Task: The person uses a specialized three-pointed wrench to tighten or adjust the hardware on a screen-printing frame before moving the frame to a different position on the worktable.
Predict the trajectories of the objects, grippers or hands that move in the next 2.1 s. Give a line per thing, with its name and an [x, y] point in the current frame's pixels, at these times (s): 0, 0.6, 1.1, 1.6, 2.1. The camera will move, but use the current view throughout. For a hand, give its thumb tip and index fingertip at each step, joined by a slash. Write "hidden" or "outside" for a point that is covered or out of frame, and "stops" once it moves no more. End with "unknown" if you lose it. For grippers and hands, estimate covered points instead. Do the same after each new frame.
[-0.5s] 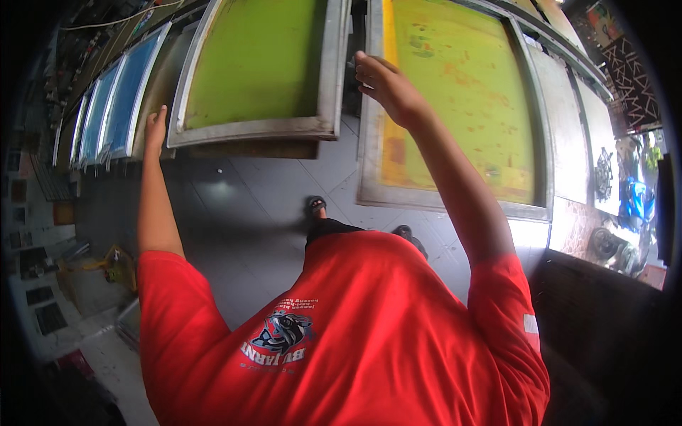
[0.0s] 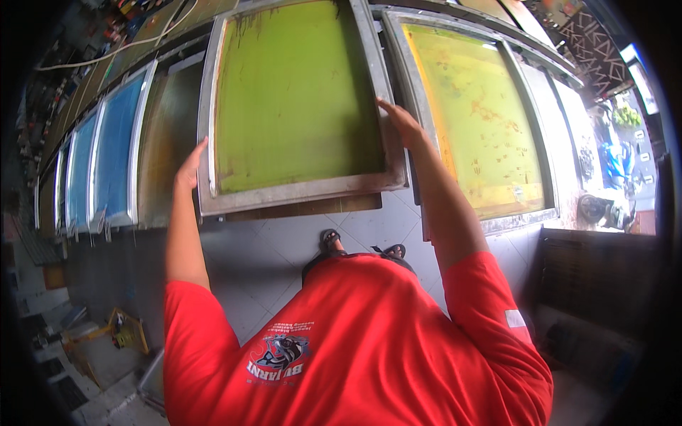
green mesh screen-printing frame with aluminum border: [296, 98] [313, 106] [498, 135] [518, 146] [517, 142]
left hand: [205, 137]/[217, 144] [185, 170]/[206, 166] [367, 158]/[366, 155] [435, 134]/[417, 135] [437, 135]/[423, 140]
right hand: [378, 100]/[393, 110] [404, 111]/[414, 109] [551, 154]/[546, 148] [558, 151]/[549, 150] [552, 141]/[543, 141]

